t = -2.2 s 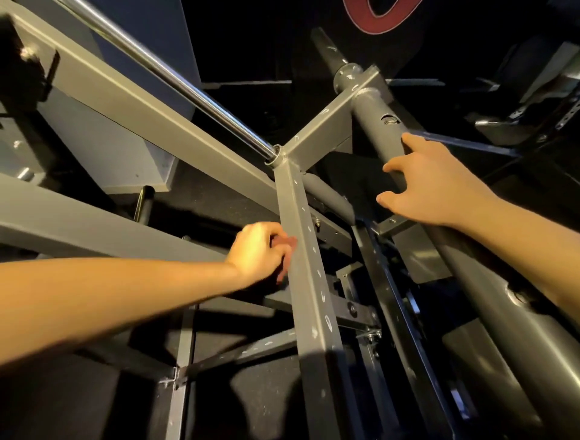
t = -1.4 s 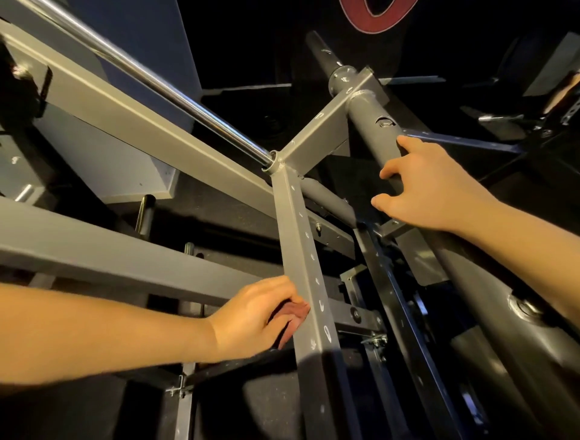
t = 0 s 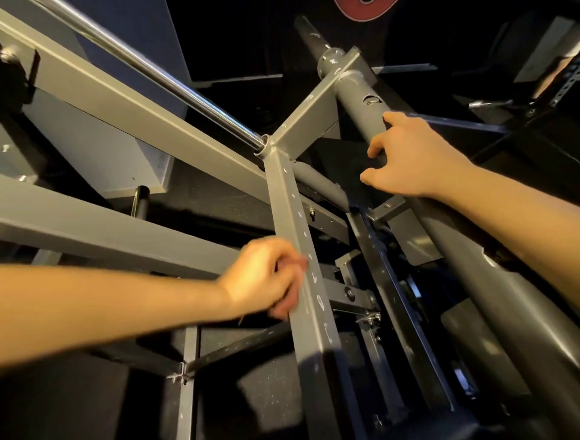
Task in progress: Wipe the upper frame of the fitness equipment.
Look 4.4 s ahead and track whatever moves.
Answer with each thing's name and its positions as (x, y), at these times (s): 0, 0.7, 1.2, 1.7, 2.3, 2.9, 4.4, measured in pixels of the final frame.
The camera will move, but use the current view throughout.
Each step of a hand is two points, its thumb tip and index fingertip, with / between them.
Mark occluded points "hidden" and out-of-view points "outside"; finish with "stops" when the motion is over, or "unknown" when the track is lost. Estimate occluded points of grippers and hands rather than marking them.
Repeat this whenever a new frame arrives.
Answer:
reddish-brown cleaning cloth: (289, 286) (301, 386) (288, 343) (302, 322) (305, 377) (291, 336) (286, 183)
left hand: (301, 266)/(296, 276) (320, 370)/(320, 367) (302, 335)/(298, 334) (315, 317)/(301, 320) (326, 372)/(316, 364) (307, 326)/(299, 323) (287, 160)/(281, 152)
right hand: (360, 170)/(368, 151) (364, 164)/(369, 152) (366, 165)/(370, 152) (371, 170)/(367, 142) (383, 221)/(384, 147) (390, 222)/(389, 154) (291, 175)/(294, 173)

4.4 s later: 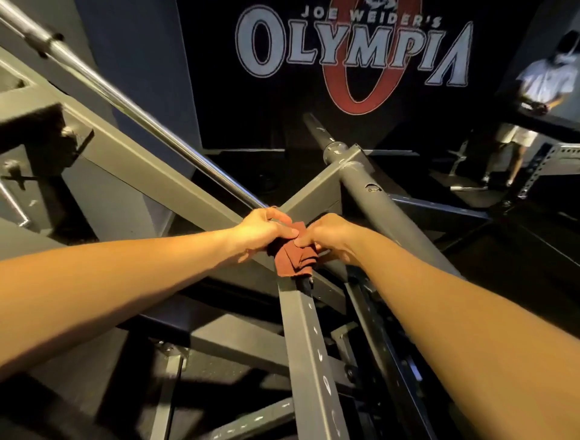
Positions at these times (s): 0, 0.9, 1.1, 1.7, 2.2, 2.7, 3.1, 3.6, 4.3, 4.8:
reddish-brown cleaning cloth: (295, 254) (295, 241) (293, 234) (285, 221) (290, 240) (313, 287) (302, 266) (307, 280) (334, 358) (320, 317)
left hand: (297, 234)/(291, 225) (296, 302)/(284, 264) (293, 302)/(281, 259) (294, 303)/(282, 258) (295, 302)/(288, 258) (295, 302)/(285, 256) (295, 301)/(280, 256) stops
right hand: (300, 247)/(302, 245) (291, 233)/(292, 237) (291, 234)/(289, 235) (282, 219)/(282, 225) (285, 219)/(291, 217) (312, 276)/(311, 275) (299, 257)/(300, 255) (303, 268)/(304, 266) (325, 341)/(325, 332) (315, 305)/(317, 297)

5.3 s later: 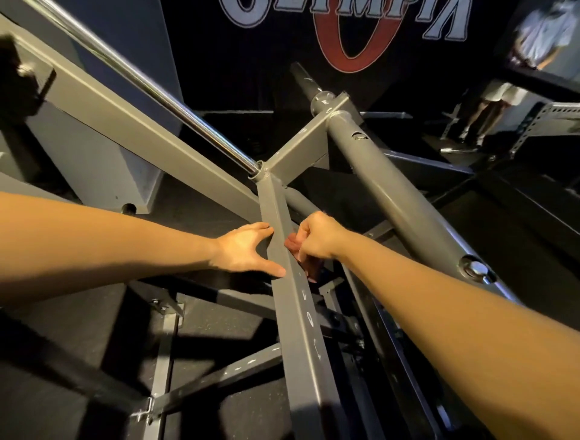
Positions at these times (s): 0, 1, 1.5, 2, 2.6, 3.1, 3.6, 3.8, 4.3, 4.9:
reddish-brown cleaning cloth: (302, 254) (317, 314) (327, 334) (313, 293) (329, 348) (342, 387) (334, 378) (359, 322) (312, 310) (336, 385)
left hand: (286, 270)/(275, 226) (289, 291)/(279, 230) (289, 291)/(279, 234) (289, 293)/(277, 237) (286, 293)/(273, 239) (286, 292)/(273, 240) (287, 294)/(275, 235) stops
right hand: (295, 255)/(299, 251) (302, 297)/(313, 290) (312, 315)/(314, 306) (301, 273)/(305, 267) (315, 329)/(315, 316) (331, 362)/(333, 346) (327, 357)/(325, 351) (356, 306)/(344, 304) (313, 291)/(311, 290) (325, 364)/(327, 343)

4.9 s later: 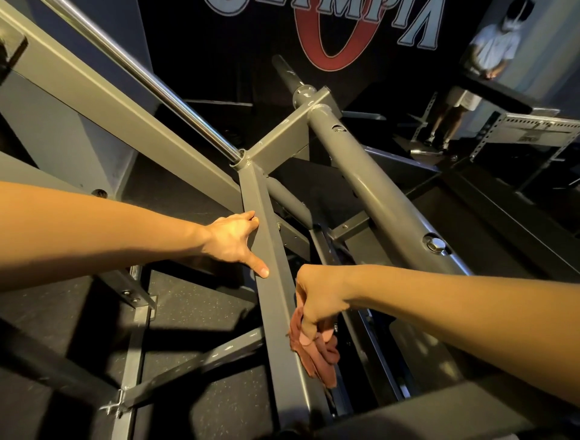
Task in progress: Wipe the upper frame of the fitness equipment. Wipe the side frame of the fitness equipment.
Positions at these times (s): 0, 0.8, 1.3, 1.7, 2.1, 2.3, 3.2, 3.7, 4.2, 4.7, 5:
reddish-brown cleaning cloth: (314, 349) (289, 272) (281, 244) (296, 300) (321, 394) (343, 387) outside outside outside outside outside
left hand: (269, 271)/(258, 217) (269, 273)/(259, 219) (271, 273)/(258, 234) (263, 260)/(255, 240) (248, 259)/(250, 223) (270, 304)/(266, 249) unknown
right hand: (305, 333)/(307, 312) (270, 269)/(282, 251) (266, 240)/(272, 227) unknown

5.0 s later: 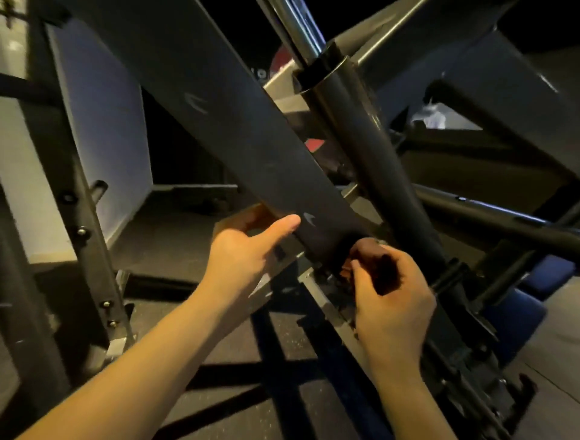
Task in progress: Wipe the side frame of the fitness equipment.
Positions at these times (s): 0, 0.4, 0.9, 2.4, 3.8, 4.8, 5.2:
reddish-brown cleaning cloth: (367, 261) (326, 227) (326, 227) (309, 228) (274, 204) (165, 122) (107, 72)
left hand: (296, 217)/(290, 212) (291, 217)/(291, 209) (286, 203)/(279, 217) (187, 127)/(185, 120) (183, 64)/(175, 90) outside outside
right hand: (352, 265)/(366, 240) (318, 234)/(322, 209) (324, 240)/(321, 216) (299, 242)/(308, 213) (294, 174)/(303, 174) (204, 95)/(204, 97) (160, 54)/(150, 48)

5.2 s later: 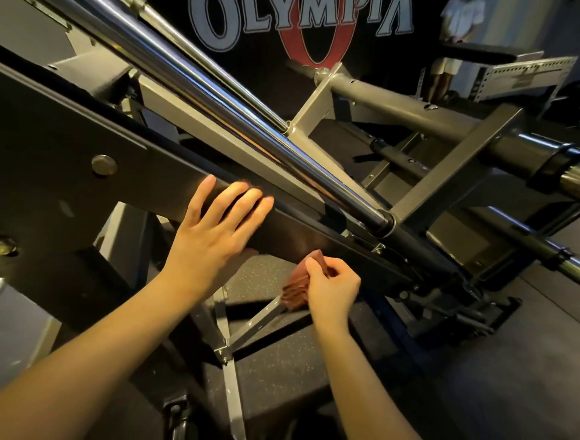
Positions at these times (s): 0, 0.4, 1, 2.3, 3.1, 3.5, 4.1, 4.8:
reddish-brown cleaning cloth: (302, 281) (301, 283) (330, 294) (284, 241) (248, 239) (244, 236) (279, 253) (193, 217)
left hand: (254, 233)/(258, 190) (253, 239)/(259, 190) (226, 237)/(235, 176) (205, 219)/(197, 160) (207, 219)/(199, 160) (203, 220)/(198, 161) (144, 205)/(113, 127) (143, 195)/(110, 125)
right hand: (314, 260)/(312, 262) (317, 261)/(317, 263) (340, 271)/(338, 271) (287, 223)/(298, 218) (249, 230)/(258, 218) (240, 228)/(248, 219) (280, 236)/(289, 229) (188, 206)/(197, 199)

